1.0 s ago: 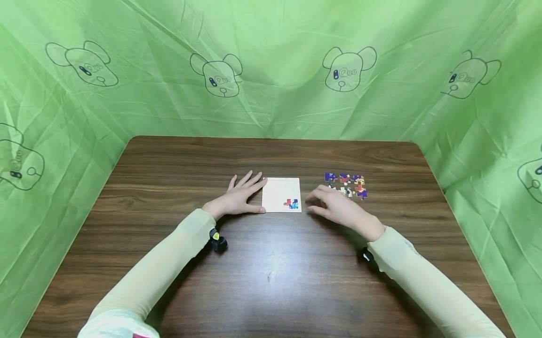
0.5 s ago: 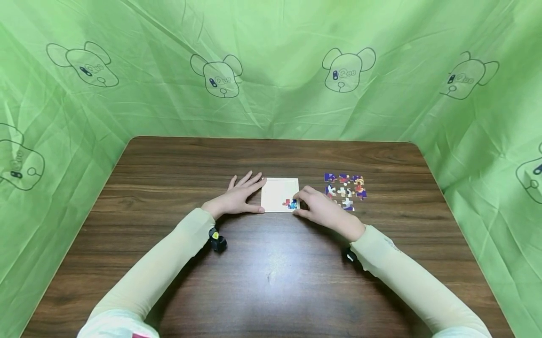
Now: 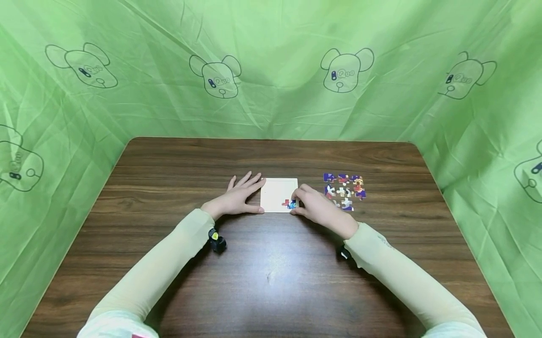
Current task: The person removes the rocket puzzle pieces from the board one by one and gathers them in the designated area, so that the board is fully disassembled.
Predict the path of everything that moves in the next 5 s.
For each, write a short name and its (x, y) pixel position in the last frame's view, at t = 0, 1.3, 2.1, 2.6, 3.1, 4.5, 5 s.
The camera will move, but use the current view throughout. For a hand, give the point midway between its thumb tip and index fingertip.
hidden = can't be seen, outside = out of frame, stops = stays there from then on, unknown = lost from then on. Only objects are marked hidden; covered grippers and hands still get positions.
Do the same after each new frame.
red and blue puzzle piece: (290, 204) (289, 204) (291, 203) (298, 205) (318, 205) (365, 206) (363, 209)
right hand: (291, 208) (287, 207) (290, 204) (299, 206) (319, 206) (369, 207) (367, 210)

